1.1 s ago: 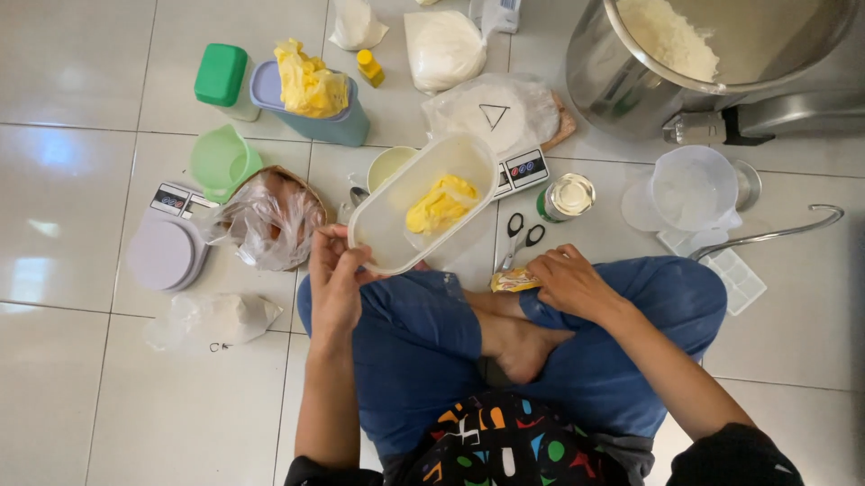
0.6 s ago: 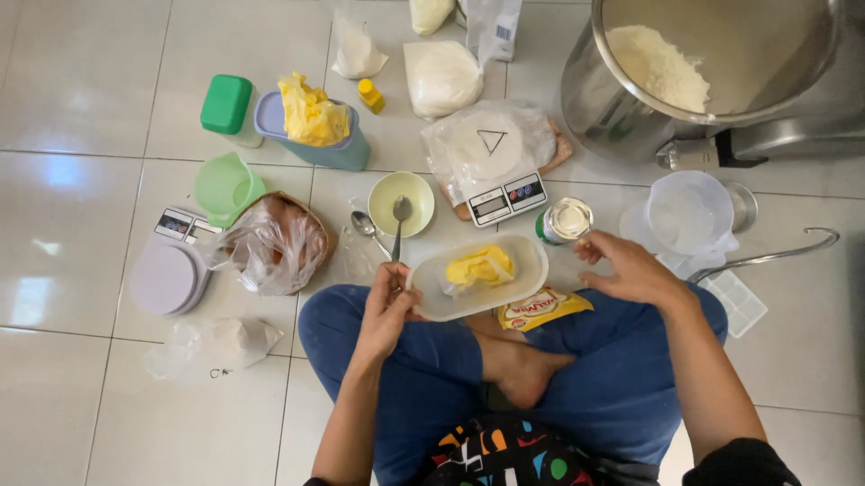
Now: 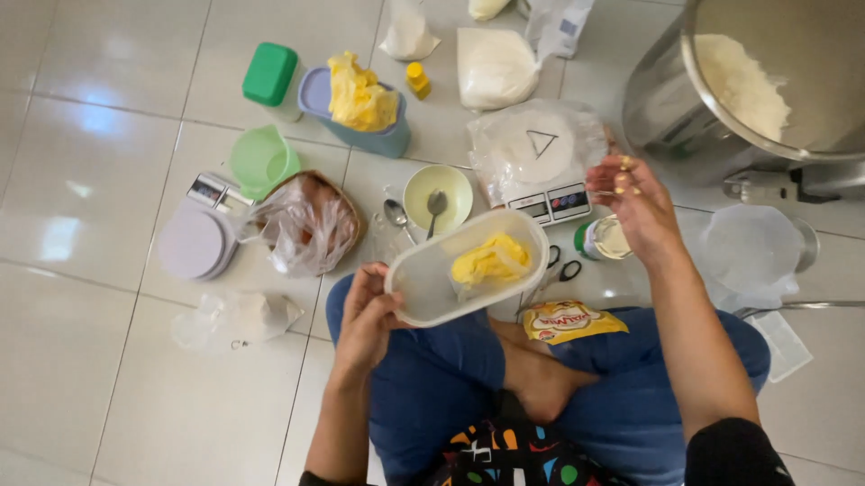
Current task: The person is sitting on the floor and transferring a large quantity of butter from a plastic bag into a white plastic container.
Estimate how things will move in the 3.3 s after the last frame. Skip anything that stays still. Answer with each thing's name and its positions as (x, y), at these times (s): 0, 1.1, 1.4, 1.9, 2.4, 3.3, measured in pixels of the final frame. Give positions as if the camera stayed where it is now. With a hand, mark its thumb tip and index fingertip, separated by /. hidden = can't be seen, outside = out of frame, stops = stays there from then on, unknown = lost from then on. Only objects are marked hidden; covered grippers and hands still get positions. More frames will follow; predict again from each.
translucent white plastic container with butter: (468, 267) (234, 400) stops
left hand: (397, 294)/(388, 274) (202, 475)/(203, 482) (246, 349)/(214, 345) (385, 194)/(379, 187) (379, 212)/(365, 206) (470, 195)/(470, 182)
right hand: (620, 175)/(609, 159) (569, 200)/(528, 193) (572, 207)/(530, 204) (500, 206)/(486, 215) (467, 178)/(445, 190) (560, 223)/(542, 217)

